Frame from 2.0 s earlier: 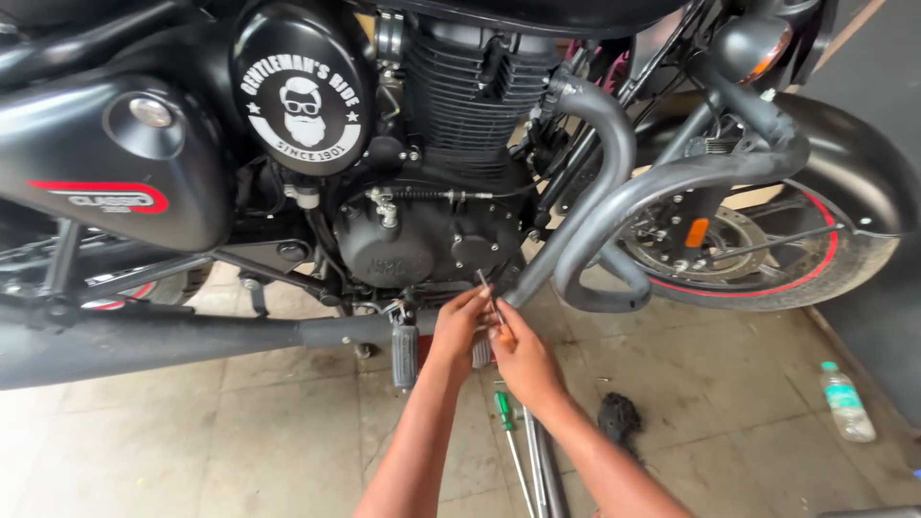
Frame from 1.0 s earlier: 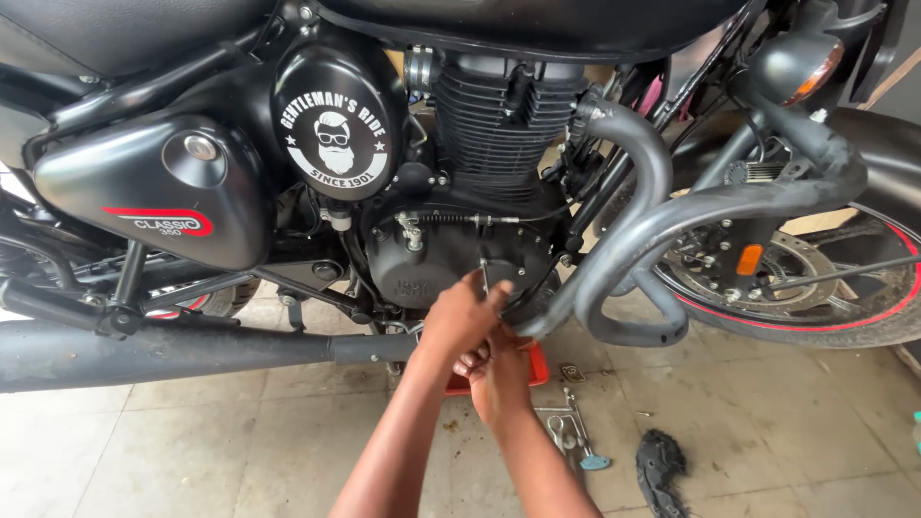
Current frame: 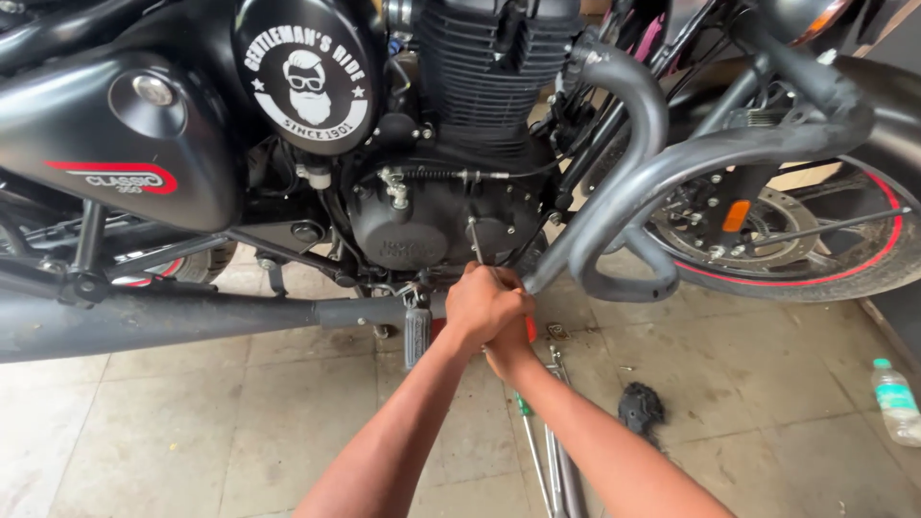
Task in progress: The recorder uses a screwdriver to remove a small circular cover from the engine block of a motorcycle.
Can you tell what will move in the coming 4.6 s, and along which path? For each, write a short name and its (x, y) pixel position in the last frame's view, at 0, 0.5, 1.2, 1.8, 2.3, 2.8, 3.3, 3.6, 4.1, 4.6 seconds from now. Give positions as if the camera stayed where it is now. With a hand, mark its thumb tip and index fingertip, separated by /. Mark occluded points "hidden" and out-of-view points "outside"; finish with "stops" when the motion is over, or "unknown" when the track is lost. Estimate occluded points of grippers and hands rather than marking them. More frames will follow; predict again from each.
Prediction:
orange T-handle screwdriver: (478, 250) (479, 279) (482, 320) (474, 287) (470, 285) (475, 286) (473, 294) (472, 298) (481, 294) (473, 308)
left hand: (524, 304)/(520, 291) (492, 286)/(505, 266) (469, 292)/(478, 284) (477, 292)/(482, 291) (540, 344)/(496, 318) (517, 338)/(486, 329) (476, 305)/(487, 291) (471, 297)/(467, 275) (479, 293)/(484, 286) (483, 285)/(485, 294)
right hand: (473, 304)/(483, 289) (466, 290)/(466, 294) (463, 357)/(480, 324) (477, 323)/(467, 318) (486, 315)/(470, 309) (478, 311)/(471, 320) (465, 336)/(460, 324) (464, 334)/(472, 329) (482, 319)/(473, 320) (461, 320)/(474, 315)

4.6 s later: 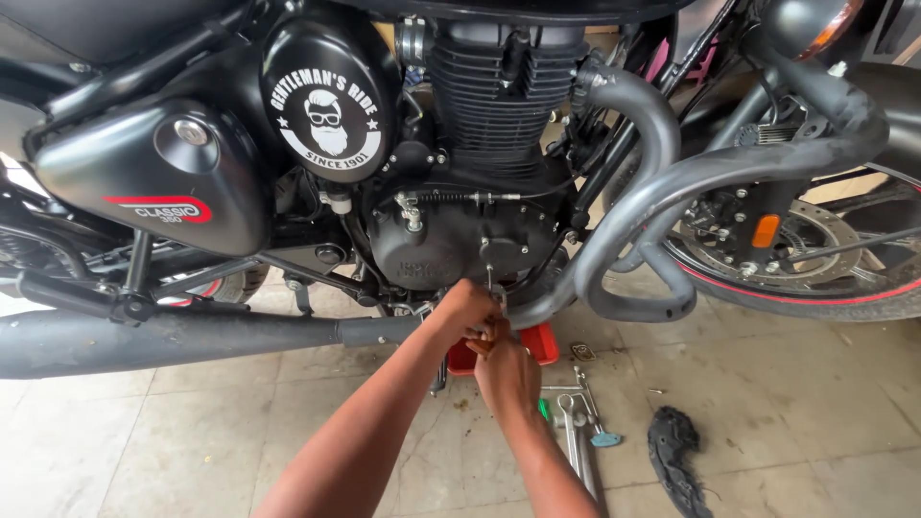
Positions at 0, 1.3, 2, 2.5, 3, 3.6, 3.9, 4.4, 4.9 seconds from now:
right hand: (477, 331)/(492, 327) (471, 399)/(498, 354) (466, 396)/(499, 351) (478, 390)/(506, 352) (469, 394)/(513, 347) (481, 388)/(525, 348) (477, 392)/(511, 359) (479, 403)/(510, 357) (479, 397)/(505, 365)

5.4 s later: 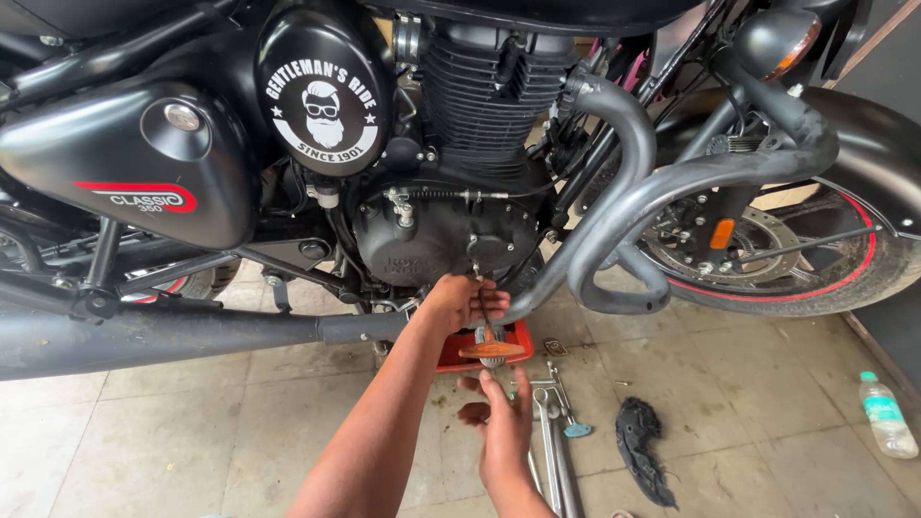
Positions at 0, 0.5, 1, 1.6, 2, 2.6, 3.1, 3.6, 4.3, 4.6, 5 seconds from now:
orange T-handle screwdriver: (486, 325) (483, 324) (487, 324) (482, 332) (495, 336) (528, 311) (528, 306) (528, 309) (520, 312) (523, 309) (527, 307)
left hand: (478, 277)/(491, 285) (477, 276)/(491, 284) (475, 275)/(491, 284) (477, 277)/(493, 285) (488, 276)/(500, 287) (513, 278)/(527, 275) (512, 268)/(527, 274) (525, 272)/(531, 288) stops
right hand: (482, 378)/(519, 358) (489, 377)/(518, 342) (465, 392)/(495, 347) (471, 395)/(478, 365) (503, 354)/(496, 354) (547, 327)/(534, 329) (549, 326)/(531, 318) (552, 339)/(558, 334) (515, 368)/(538, 321) (510, 373)/(526, 332) (513, 371)/(519, 328)

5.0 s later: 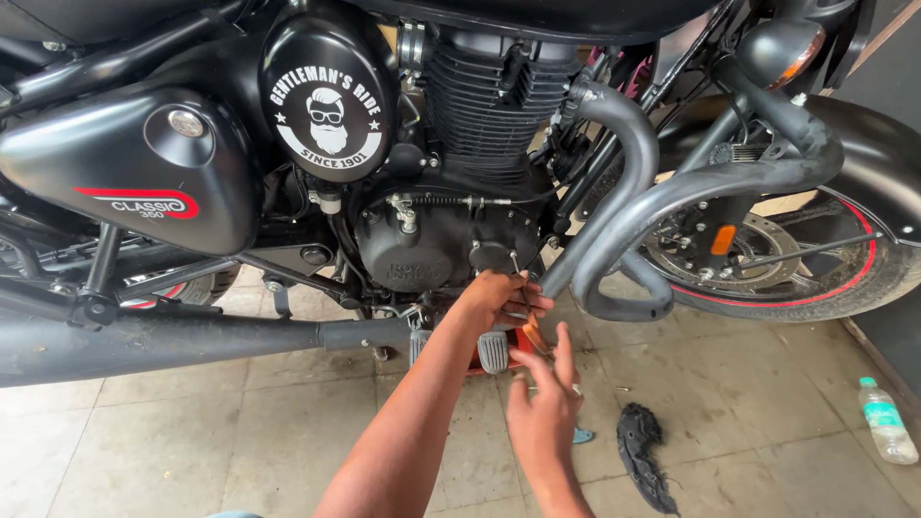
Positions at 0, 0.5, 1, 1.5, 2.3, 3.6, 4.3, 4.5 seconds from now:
orange T-handle screwdriver: (530, 315) (528, 322) (532, 318) (531, 319) (530, 322) (497, 318) (494, 310) (484, 321)
left hand: (524, 273)/(536, 288) (520, 273)/(535, 288) (519, 273)/(535, 287) (520, 273)/(535, 287) (519, 272)/(535, 286) (485, 259)/(502, 273) (497, 266)/(504, 286) (497, 265)/(505, 286)
right hand: (516, 379)/(523, 336) (528, 369)/(551, 336) (503, 377)/(526, 346) (518, 368)/(535, 349) (498, 377)/(518, 353) (510, 331)/(500, 330) (509, 345)/(509, 337) (488, 343)/(499, 308)

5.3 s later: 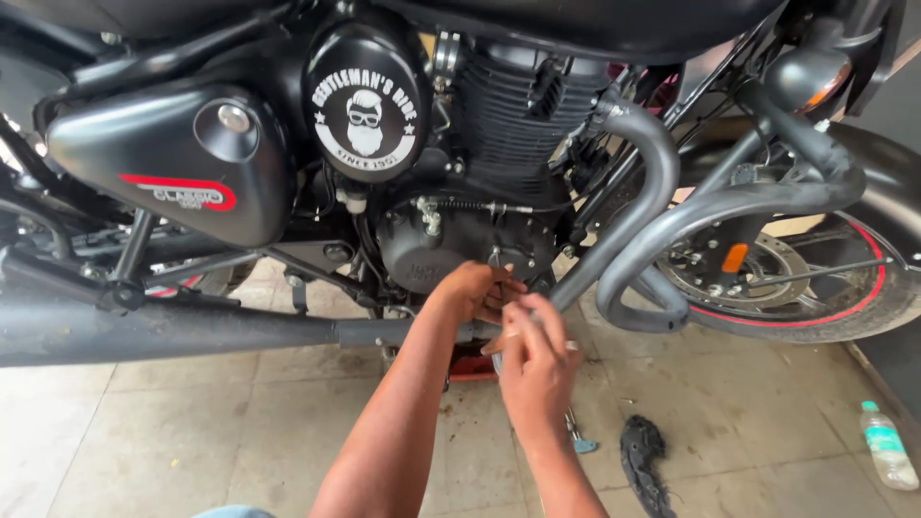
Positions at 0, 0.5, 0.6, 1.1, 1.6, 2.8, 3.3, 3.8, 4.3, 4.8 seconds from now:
right hand: (534, 324)/(533, 310) (479, 368)/(507, 347) (509, 354)/(533, 336) (489, 373)/(518, 335) (489, 373)/(519, 342) (485, 382)/(520, 347) (504, 370)/(523, 346) (482, 391)/(511, 346) (504, 375)/(531, 352) (484, 391)/(517, 354)

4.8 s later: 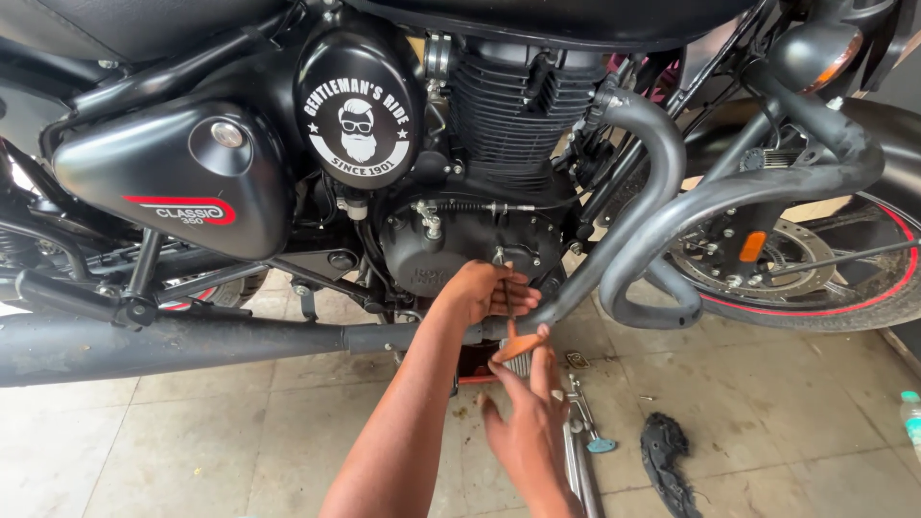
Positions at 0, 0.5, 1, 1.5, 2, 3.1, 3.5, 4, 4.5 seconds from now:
orange T-handle screwdriver: (511, 324) (509, 323) (524, 342) (551, 335) (552, 333) (555, 330) (553, 333) (555, 333) (562, 332)
left hand: (507, 265)/(523, 281) (507, 266)/(525, 279) (526, 277)/(543, 295) (546, 292)/(562, 305) (545, 290)/(565, 302) (545, 286)/(564, 298) (543, 284)/(561, 297) (545, 283)/(563, 297) (521, 287)/(533, 300)
right hand: (487, 392)/(520, 354) (506, 379)/(526, 352) (526, 371)/(546, 364) (566, 351)/(555, 345) (563, 339)/(558, 337) (536, 375)/(558, 348) (544, 370)/(557, 361) (569, 369)/(575, 370) (563, 352)/(560, 358)

